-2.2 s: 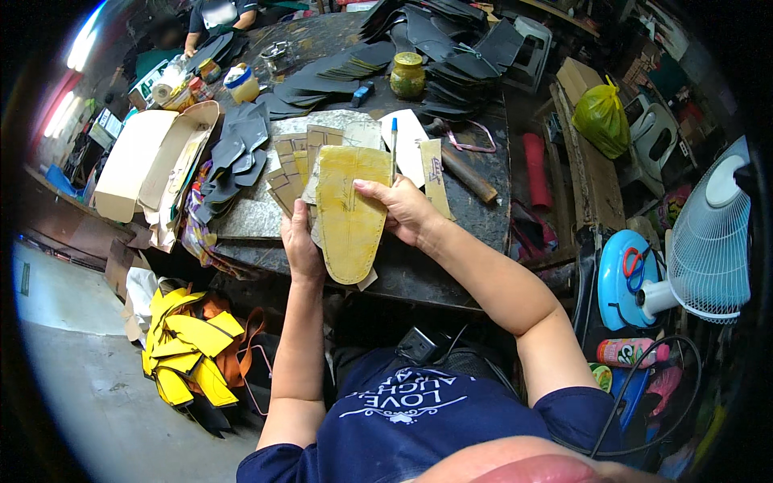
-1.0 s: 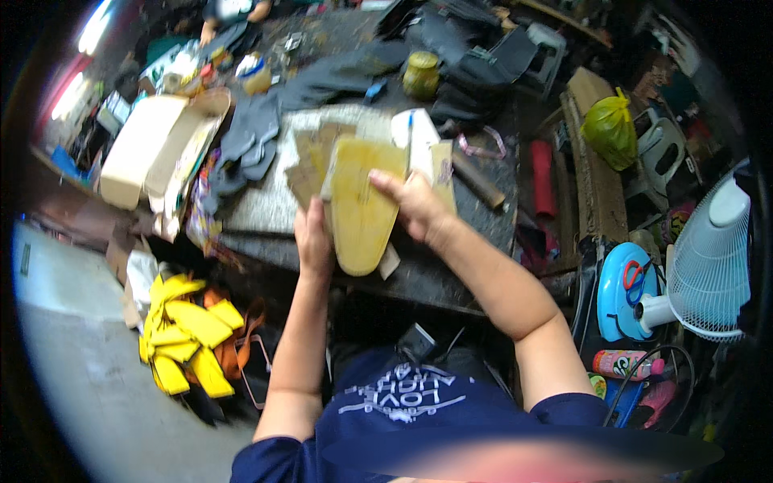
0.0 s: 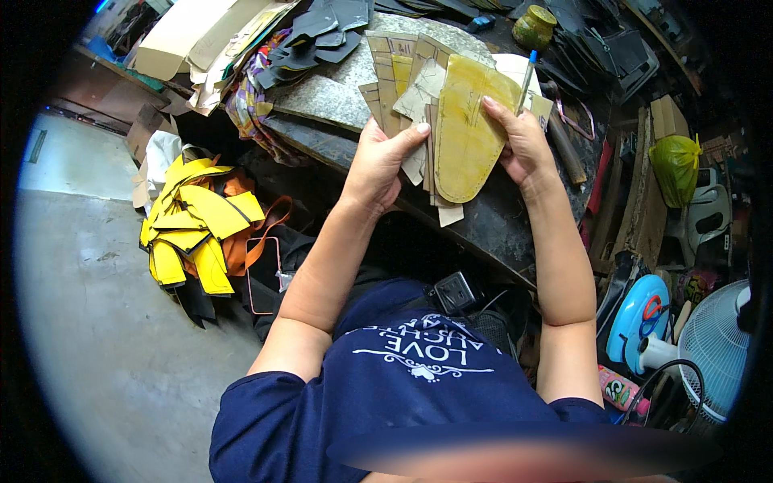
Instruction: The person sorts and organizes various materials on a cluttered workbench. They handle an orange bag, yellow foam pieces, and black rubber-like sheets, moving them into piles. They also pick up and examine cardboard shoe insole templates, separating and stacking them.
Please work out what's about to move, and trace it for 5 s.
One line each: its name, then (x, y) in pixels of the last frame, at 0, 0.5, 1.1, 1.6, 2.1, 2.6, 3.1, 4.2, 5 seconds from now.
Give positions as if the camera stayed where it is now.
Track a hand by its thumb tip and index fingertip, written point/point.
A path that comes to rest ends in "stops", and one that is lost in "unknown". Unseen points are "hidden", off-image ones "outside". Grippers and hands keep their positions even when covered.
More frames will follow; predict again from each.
stack of cardboard templates with yellow insole pattern: (464, 124) (466, 122) (448, 136) (467, 119) (488, 110) (474, 117) (427, 144) (371, 140) (385, 129)
pen with blue cap: (527, 81) (529, 80) (492, 82) (530, 81) (552, 88) (537, 85) (459, 94) (553, 85) (424, 125)
cream cardboard pattern piece: (512, 68) (512, 68) (512, 68) (512, 68) (512, 68) (512, 68) (512, 68) (533, 60) (349, 111)
tan cardboard strip with purple writing: (540, 111) (540, 111) (540, 111) (540, 111) (540, 111) (540, 111) (540, 111) hidden (422, 134)
left hand: (428, 124)/(421, 99) (405, 112)/(389, 86) (413, 103)/(408, 88) (420, 106)/(414, 89) (387, 97)/(400, 87) (389, 91)/(407, 85) (429, 133)/(428, 120) (363, 128)/(365, 118) (383, 114)/(385, 107)
right hand: (483, 99)/(475, 98) (491, 97)/(481, 96) (461, 119)/(456, 112) (487, 101)/(480, 96) (505, 94)/(496, 88) (488, 101)/(482, 92) (437, 120)/(438, 107) (556, 106)/(559, 91) (434, 154)/(436, 120)

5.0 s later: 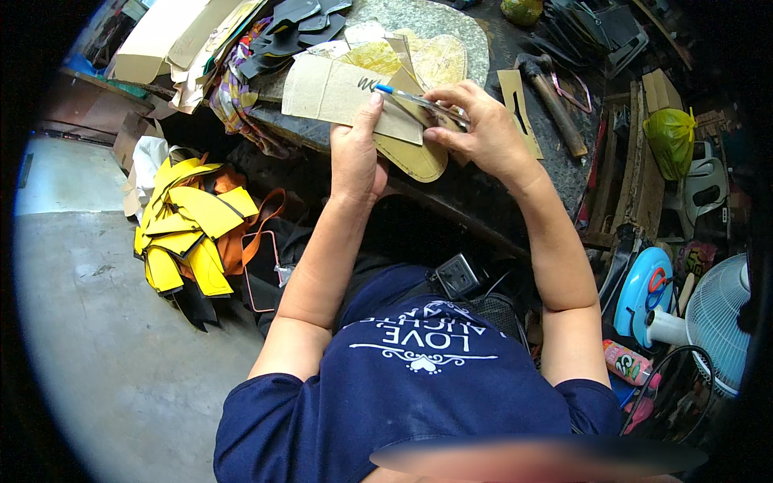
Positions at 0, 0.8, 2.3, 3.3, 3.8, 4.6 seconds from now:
stack of cardboard templates with yellow insole pattern: (377, 109) (384, 118) (531, 92) (544, 101) stops
pen with blue cap: (418, 103) (503, 57) (576, 91) (586, 97) stops
cream cardboard pattern piece: (338, 93) (337, 106) (509, 43) (536, 51) (535, 51) (528, 51)
tan cardboard strip with slot: (519, 111) (524, 119) (521, 124) (538, 131) (537, 132) (530, 133)
left hand: (374, 94)/(376, 87) (377, 106)/(379, 98) (324, 20)/(300, 2) (215, 29)/(225, 15) (251, 23)/(246, 23) (262, 13)/(248, 24)
right hand: (430, 132)/(430, 97) (513, 83)/(524, 65) (537, 91)/(521, 83) (557, 99)/(538, 92) stops

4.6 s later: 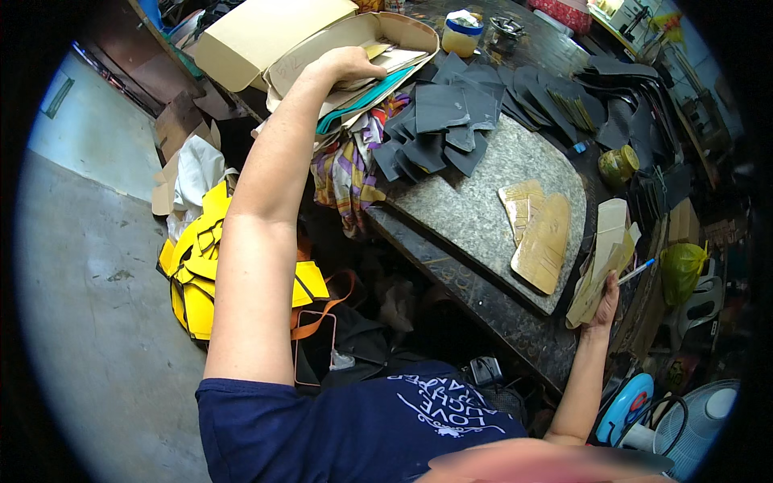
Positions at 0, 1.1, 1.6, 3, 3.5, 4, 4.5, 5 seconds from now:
stack of cardboard templates with yellow insole pattern: (603, 268) (600, 263) (602, 259) (588, 261) (586, 265) (591, 260) (603, 254) (599, 251)
pen with blue cap: (635, 272) (634, 270) (635, 267) (617, 261) (612, 278) (622, 275) (632, 273) (632, 266)
cream cardboard pattern piece: (611, 225) (607, 222) (610, 217) (584, 218) (585, 223) (593, 220) (612, 220) (604, 216)
tan cardboard strip with slot: (587, 293) (584, 290) (586, 290) (573, 272) (572, 280) (576, 277) (584, 265) (583, 264)
left hand: (386, 74)/(361, 75) (371, 64)/(361, 62) (350, 44)/(342, 42) (508, 246)/(514, 207) (502, 249)/(503, 211) (502, 242)/(506, 207) (520, 265)/(537, 235) (521, 276)/(526, 249)
right hand: (613, 271)/(600, 255) (610, 270)/(597, 255) (612, 264)/(598, 250) (589, 260)/(583, 249) (585, 268)/(584, 257) (593, 267)/(592, 254) (607, 257)/(609, 247) (604, 254)/(605, 242)

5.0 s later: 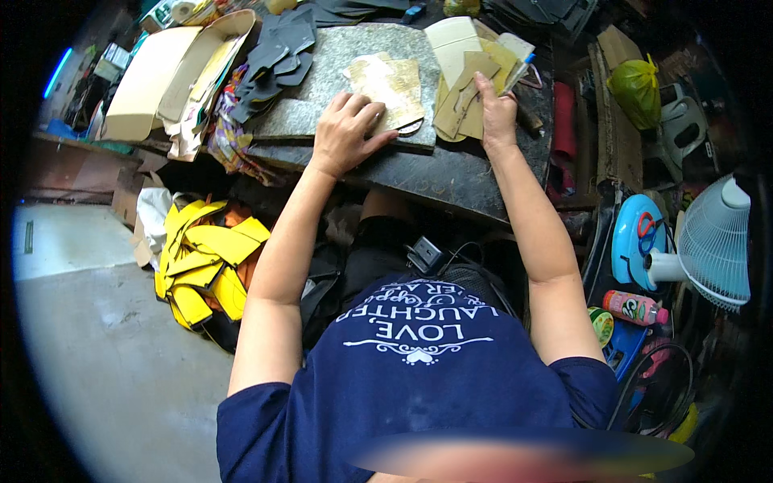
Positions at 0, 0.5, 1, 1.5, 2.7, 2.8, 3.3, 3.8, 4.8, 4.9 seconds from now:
stack of cardboard templates with yellow insole pattern: (472, 76) (468, 80) (475, 78) (468, 80) (465, 81) (464, 80) (463, 84) (462, 82) (453, 103) (453, 103)
pen with blue cap: (519, 72) (513, 72) (523, 74) (510, 73) (507, 71) (507, 72) (505, 68) (497, 70) (504, 133) (510, 158)
cream cardboard pattern piece: (454, 45) (448, 43) (457, 41) (442, 47) (437, 49) (437, 49) (436, 48) (437, 48) (425, 75) (425, 75)
tan cardboard strip with slot: (464, 95) (463, 94) (470, 91) (462, 93) (461, 94) (460, 93) (460, 95) (457, 94) (462, 116) (462, 116)
left hand: (394, 132)/(381, 108) (389, 122)/(374, 99) (388, 123)/(377, 101) (386, 120)/(379, 96) (410, 93)/(402, 68) (409, 97)/(400, 70) (399, 94)/(394, 78) (395, 94)/(391, 82) (382, 83)/(378, 76) (383, 83)/(380, 76)
right hand: (477, 75)/(477, 67) (476, 75)/(472, 68) (492, 71)/(478, 69) (472, 79)/(469, 74) (471, 79)/(470, 72) (470, 79)/(470, 72) (466, 79)/(466, 73) (464, 79)/(462, 74) (488, 148)/(495, 141) (501, 179)/(506, 168)

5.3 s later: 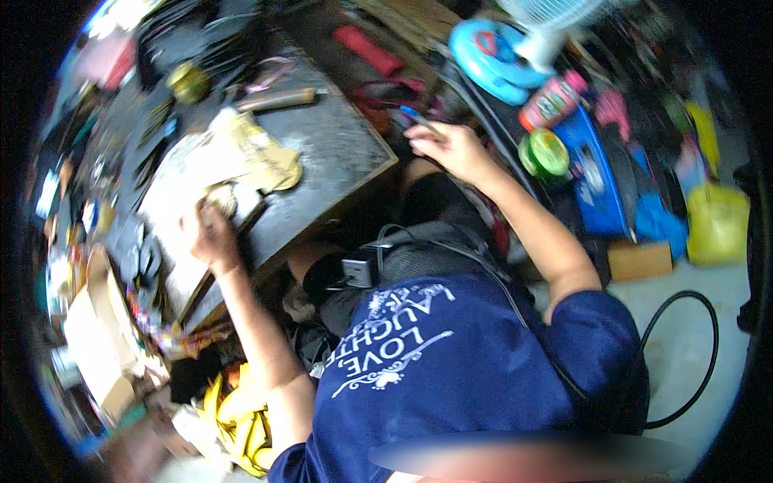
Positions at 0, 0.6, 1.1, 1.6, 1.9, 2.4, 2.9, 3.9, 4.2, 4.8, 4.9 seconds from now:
pen with blue cap: (423, 123) (292, 135) (230, 135) (228, 143) (225, 145) (226, 139) (316, 126) (407, 188) (415, 188) (521, 182) (523, 197)
cream cardboard pattern piece: (203, 163) (203, 163) (216, 174) (216, 175) (217, 175) (214, 178) (211, 160) stops
right hand: (412, 145)/(408, 135) (297, 141)/(292, 130) (233, 139)/(252, 128) (233, 147)/(242, 134) (230, 150)/(240, 138) (229, 146)/(235, 138) (332, 153)/(328, 132) (420, 199)/(421, 192) (428, 196)/(428, 190) (512, 192)/(514, 197) (519, 205)/(525, 206)

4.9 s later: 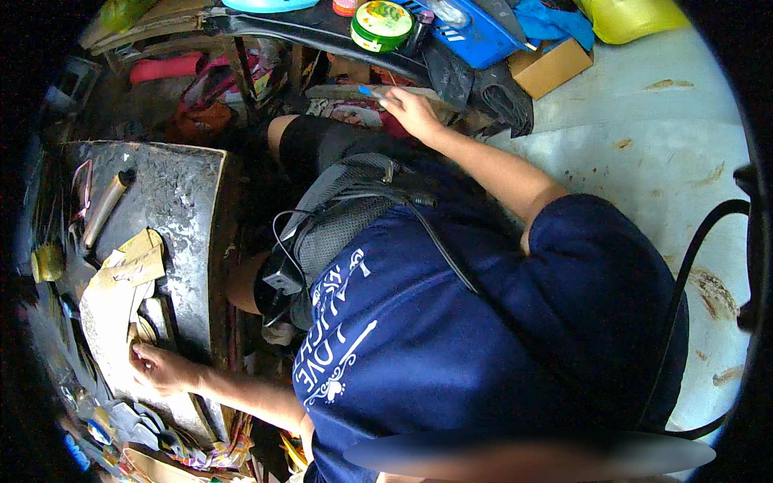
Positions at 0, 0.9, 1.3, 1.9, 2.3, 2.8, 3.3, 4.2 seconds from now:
pen with blue cap: (377, 94) (422, 95) (411, 92) (221, 71) (151, 157) (137, 184) (135, 175) (142, 142)
black sheet with markings: (449, 75) (445, 68) (437, 64) (196, 106) (157, 245) (159, 226) stops
right hand: (377, 104)/(385, 100) (439, 103)/(440, 93) (429, 97)/(433, 88) (221, 137)/(217, 116) (169, 193)/(165, 185) (153, 194)/(142, 161) (156, 187)/(152, 164) (163, 179)/(155, 168)

